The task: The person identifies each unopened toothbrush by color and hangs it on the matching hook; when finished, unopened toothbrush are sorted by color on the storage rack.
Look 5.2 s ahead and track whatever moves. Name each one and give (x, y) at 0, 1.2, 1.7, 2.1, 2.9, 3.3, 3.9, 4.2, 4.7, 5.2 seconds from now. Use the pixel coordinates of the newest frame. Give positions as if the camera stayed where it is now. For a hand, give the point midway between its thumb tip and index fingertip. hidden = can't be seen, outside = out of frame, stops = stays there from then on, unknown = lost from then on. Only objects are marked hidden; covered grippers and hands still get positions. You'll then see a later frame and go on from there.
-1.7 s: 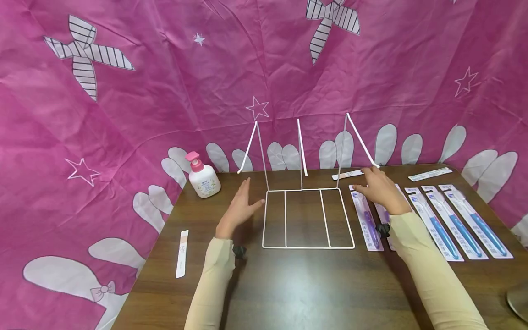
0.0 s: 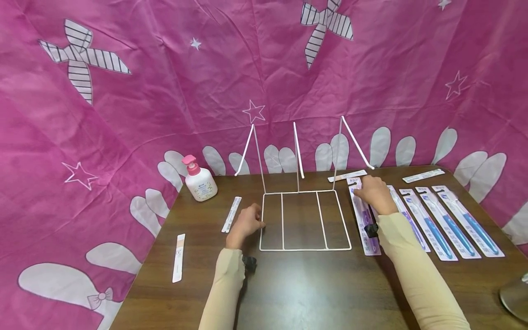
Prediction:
purple toothbrush in package: (363, 217) (379, 190) (391, 193) (382, 193) (323, 205) (310, 208) (305, 204) (306, 196) (302, 183) (299, 167)
right hand: (358, 192) (385, 169) (395, 169) (388, 173) (325, 192) (311, 194) (307, 189) (307, 182) (302, 171) (299, 154)

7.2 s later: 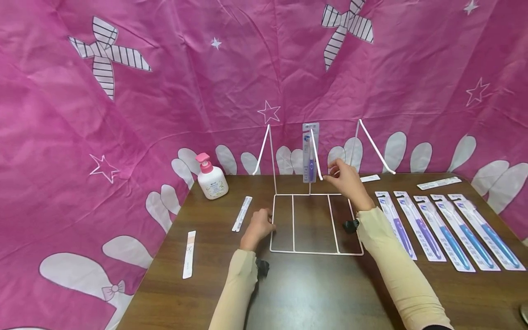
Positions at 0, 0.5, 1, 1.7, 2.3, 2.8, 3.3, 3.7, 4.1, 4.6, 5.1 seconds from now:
purple toothbrush in package: (396, 225) (396, 225) (396, 225) (396, 225) (402, 222) (402, 216) (406, 198) (415, 196) (406, 202) (354, 209) (329, 207)
right hand: (326, 172) (356, 191) (382, 196) (388, 201) (397, 197) (396, 196) (405, 185) (418, 185) (411, 192) (357, 194) (329, 193)

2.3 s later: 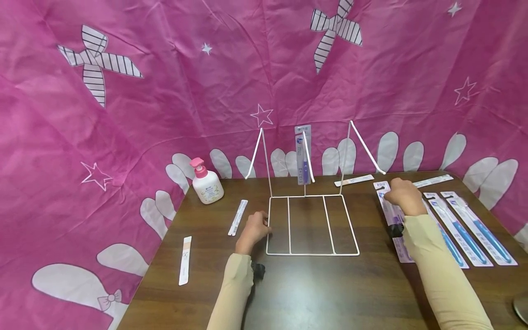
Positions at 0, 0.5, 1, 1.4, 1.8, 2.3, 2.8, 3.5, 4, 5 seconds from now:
purple toothbrush in package: (394, 221) (392, 214) (394, 197) (402, 196) (392, 203) (342, 210) (320, 209) (309, 195) (305, 177) (305, 165)
right hand: (391, 196) (388, 195) (396, 184) (408, 184) (401, 191) (348, 194) (321, 194) (311, 184) (308, 166) (305, 147)

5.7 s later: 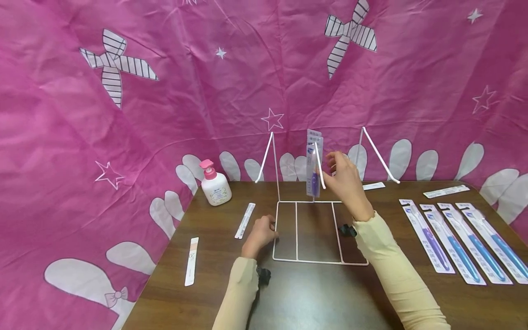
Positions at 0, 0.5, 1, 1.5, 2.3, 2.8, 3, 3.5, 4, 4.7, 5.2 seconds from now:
purple toothbrush in package: (427, 236) (427, 236) (427, 236) (427, 236) (420, 229) (423, 226) (425, 225) (429, 210) (429, 192) (393, 212) (341, 227)
right hand: (322, 165) (353, 192) (397, 201) (416, 209) (417, 211) (423, 206) (424, 203) (427, 188) (437, 179) (407, 194) (345, 208)

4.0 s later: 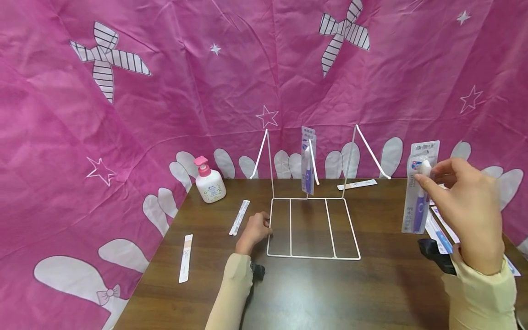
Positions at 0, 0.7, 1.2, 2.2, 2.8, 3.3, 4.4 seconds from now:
purple toothbrush in package: (419, 188) (385, 205) (335, 221) (315, 193) (313, 173) (312, 171) (308, 170)
right hand: (426, 176) (398, 189) (339, 203) (317, 177) (313, 157) (312, 155) (356, 187)

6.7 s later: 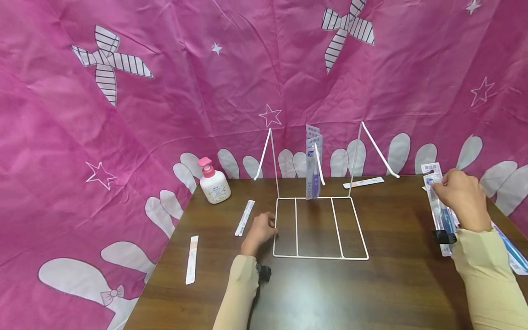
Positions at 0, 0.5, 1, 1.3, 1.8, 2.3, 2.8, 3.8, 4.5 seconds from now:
blue toothbrush in package: (440, 210) (433, 196) (427, 194) (415, 197) (367, 208) (334, 221) (322, 208) (312, 179) (318, 187)
right hand: (439, 188) (435, 171) (431, 171) (421, 177) (372, 195) (338, 213) (328, 206) (320, 173) (324, 182)

